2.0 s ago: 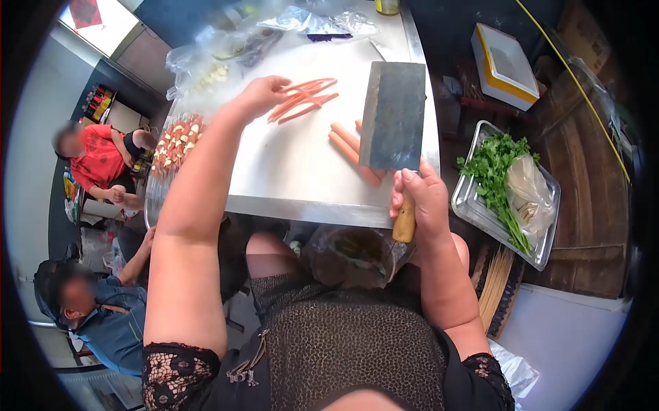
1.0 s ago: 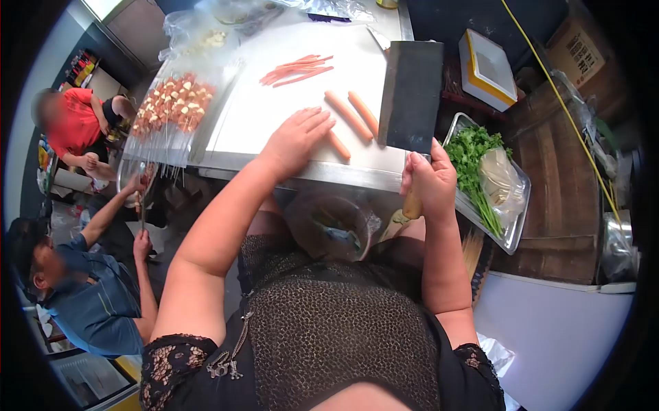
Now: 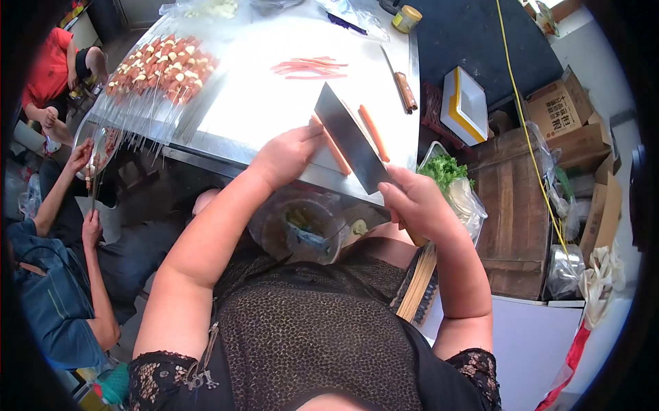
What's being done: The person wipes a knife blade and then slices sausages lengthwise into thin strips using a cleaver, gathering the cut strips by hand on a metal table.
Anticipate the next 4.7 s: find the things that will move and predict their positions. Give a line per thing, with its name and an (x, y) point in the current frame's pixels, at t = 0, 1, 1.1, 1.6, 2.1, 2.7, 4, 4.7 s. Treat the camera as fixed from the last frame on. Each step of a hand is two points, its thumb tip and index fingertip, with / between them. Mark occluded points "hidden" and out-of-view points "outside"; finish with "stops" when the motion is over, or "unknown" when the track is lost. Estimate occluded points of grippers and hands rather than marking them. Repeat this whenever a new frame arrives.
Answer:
cleaver with wooden handle: (353, 139) (345, 133) (344, 134) (345, 137) (351, 135) (377, 127) (417, 196) (316, 129)
pink sausage: (333, 146) (328, 149) (329, 148) (331, 148) (335, 143) (353, 115) (333, 170) (292, 140)
left hand: (312, 146)/(325, 135) (315, 149)/(325, 138) (317, 149)/(329, 139) (315, 150)/(332, 142) (314, 144)/(329, 132) (340, 113)/(338, 124) (323, 139)/(329, 137) (270, 134)/(280, 119)
right hand: (382, 188)/(378, 172) (378, 164)/(386, 180) (377, 164)/(387, 181) (371, 167)/(383, 184) (373, 174)/(375, 183) (388, 167)/(375, 164) (418, 249)/(413, 230) (343, 176)/(346, 186)

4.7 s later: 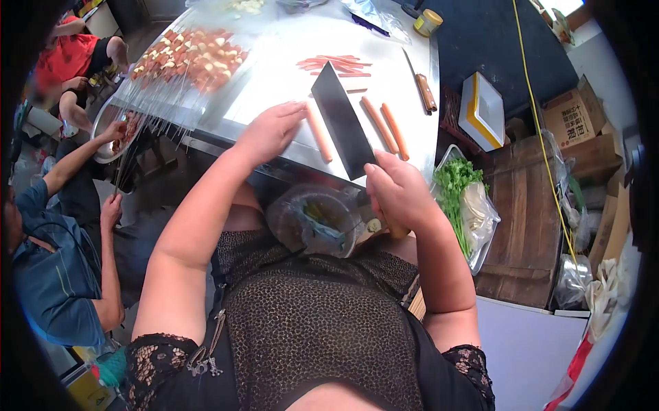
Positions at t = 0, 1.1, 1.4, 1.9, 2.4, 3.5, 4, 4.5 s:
cleaver with wooden handle: (343, 121) (328, 118) (328, 120) (327, 126) (389, 111) (400, 145) (422, 157) (397, 147)
pink sausage: (318, 132) (317, 135) (318, 136) (317, 131) (354, 101) (364, 140) (356, 148) (358, 150)
left hand: (296, 126)/(307, 112) (297, 125)/(309, 110) (301, 135)/(312, 120) (307, 150)/(316, 136) (349, 103)/(354, 95) (373, 109)/(370, 118) (366, 166)/(373, 145) (343, 156)/(347, 148)
right hand: (367, 167)/(369, 177) (354, 144)/(360, 162) (350, 149)/(358, 167) (343, 162)/(349, 176) (401, 149)/(395, 158) (409, 196)/(399, 198) (427, 205)/(418, 203) (426, 193)/(421, 198)

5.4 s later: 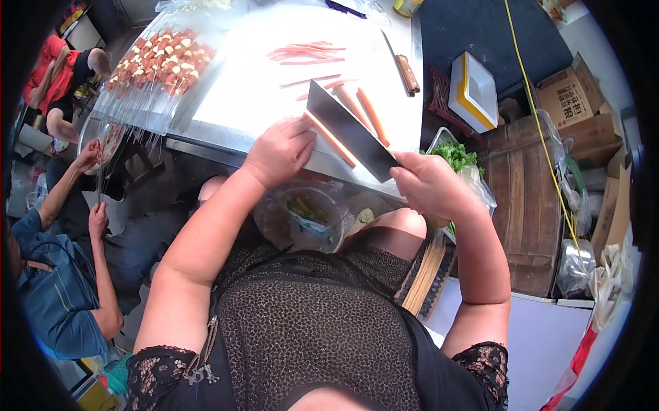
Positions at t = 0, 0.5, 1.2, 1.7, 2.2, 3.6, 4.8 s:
cleaver with wooden handle: (352, 130) (351, 133) (352, 131) (352, 128) (354, 132) (378, 131) (415, 115)
pink sausage: (331, 139) (333, 143) (333, 142) (333, 143) (336, 145) (339, 109) (317, 40)
left hand: (312, 143)/(313, 135) (311, 140)/(312, 135) (309, 139)/(311, 130) (309, 138)/(310, 131) (324, 161)/(328, 134) (330, 109)/(330, 114) (320, 75)/(317, 66)
right hand: (395, 172)/(393, 177) (392, 173)/(391, 178) (394, 168)/(394, 177) (396, 154)/(403, 170) (394, 162)/(405, 179) (395, 171)/(390, 181) (413, 159)/(404, 166)

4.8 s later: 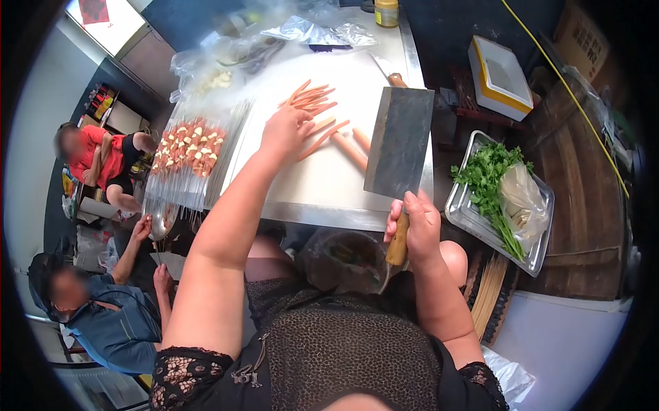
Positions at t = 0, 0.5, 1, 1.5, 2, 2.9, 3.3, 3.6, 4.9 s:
cleaver with wooden handle: (398, 143) (399, 146) (332, 147) (302, 168) (302, 173) (296, 174) (298, 175) (300, 174) (356, 155)
long sausage slice: (322, 140) (340, 167) (311, 179) (309, 180) (309, 181) (310, 184) (312, 183) (312, 182) (329, 142)
left hand: (312, 129)/(308, 121) (321, 166)/(325, 159) (286, 188)/(289, 176) (294, 194)/(295, 180) (295, 195)/(295, 181) (296, 196)/(298, 183) (297, 195)/(299, 182) (297, 195)/(300, 182) (314, 157)/(321, 151)
right hand: (408, 193)/(402, 202) (408, 192)/(401, 199) (373, 193)/(376, 205) (343, 189)/(354, 201) (343, 192)/(356, 204) (335, 185)/(354, 198) (337, 185)/(355, 202) (340, 187)/(358, 202) (381, 191)/(378, 201)

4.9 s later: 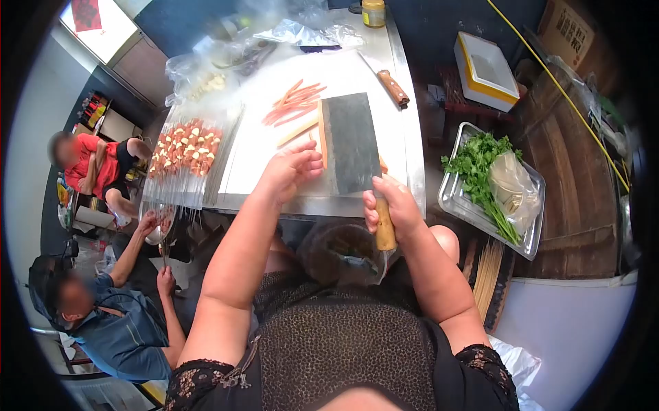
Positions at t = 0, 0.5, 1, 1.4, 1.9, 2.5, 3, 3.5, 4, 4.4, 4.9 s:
cleaver with wooden handle: (350, 145) (363, 137) (374, 132) (375, 133) (335, 152) (299, 170) (295, 170) (294, 168) (293, 172) (309, 167) (347, 148)
long sausage slice: (299, 132) (299, 132) (299, 132) (306, 112) (306, 177) (301, 178) (300, 179) (305, 181) (304, 179) (307, 180) (319, 169)
long sausage slice: (323, 137) (321, 116) (307, 106) hidden hidden hidden hidden hidden hidden hidden hidden
left hand: (310, 151)/(316, 145) (309, 127)/(311, 117) (299, 117)/(297, 108) (297, 124)/(294, 120) (290, 181)/(299, 172) (289, 178)/(295, 164) (289, 181)/(297, 165) (289, 179)/(297, 163) (291, 179)/(299, 163) (288, 172)/(295, 156) (312, 139)/(313, 130)
right hand: (376, 178)/(374, 188) (379, 178)/(373, 184) (391, 171)/(387, 181) (392, 170)/(386, 177) (369, 197)/(369, 207) (331, 201)/(340, 206) (325, 199)/(335, 204) (321, 189)/(332, 199) (316, 197)/(329, 207) (333, 192)/(340, 197) (375, 182)/(374, 189)

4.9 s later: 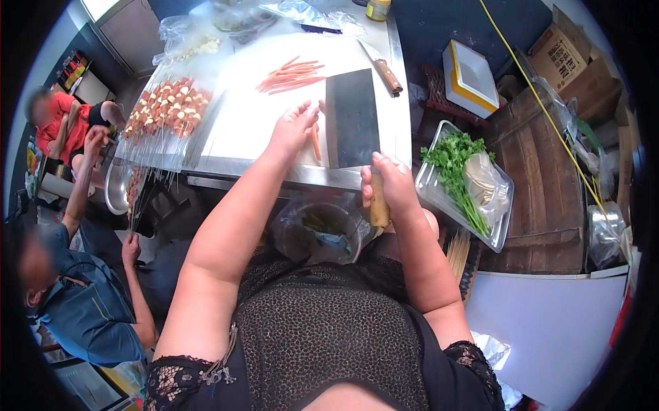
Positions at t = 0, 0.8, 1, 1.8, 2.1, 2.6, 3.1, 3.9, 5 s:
cleaver with wooden handle: (351, 119) (380, 147) (377, 161) (285, 124) (281, 129) (277, 129) (274, 129) (275, 132) (274, 136)
long sausage slice: (315, 139) (318, 130) (296, 158) (282, 143) (281, 141) (281, 142) (282, 144) (283, 144) (275, 141)
left hand: (312, 109)/(311, 102) (309, 134)/(311, 135) (287, 142)/(293, 139) (266, 144)/(269, 132) (266, 145)/(269, 133) (266, 144)/(269, 133) (266, 144)/(268, 132) (271, 151)/(274, 138) (284, 169)/(288, 155)
right hand: (375, 154)/(372, 161) (410, 187)/(404, 193) (409, 204)/(403, 209) (316, 149)/(320, 154) (310, 152)/(316, 159) (307, 151)/(316, 165) (304, 146)/(313, 162) (302, 148)/(311, 164) (300, 160)/(311, 169)

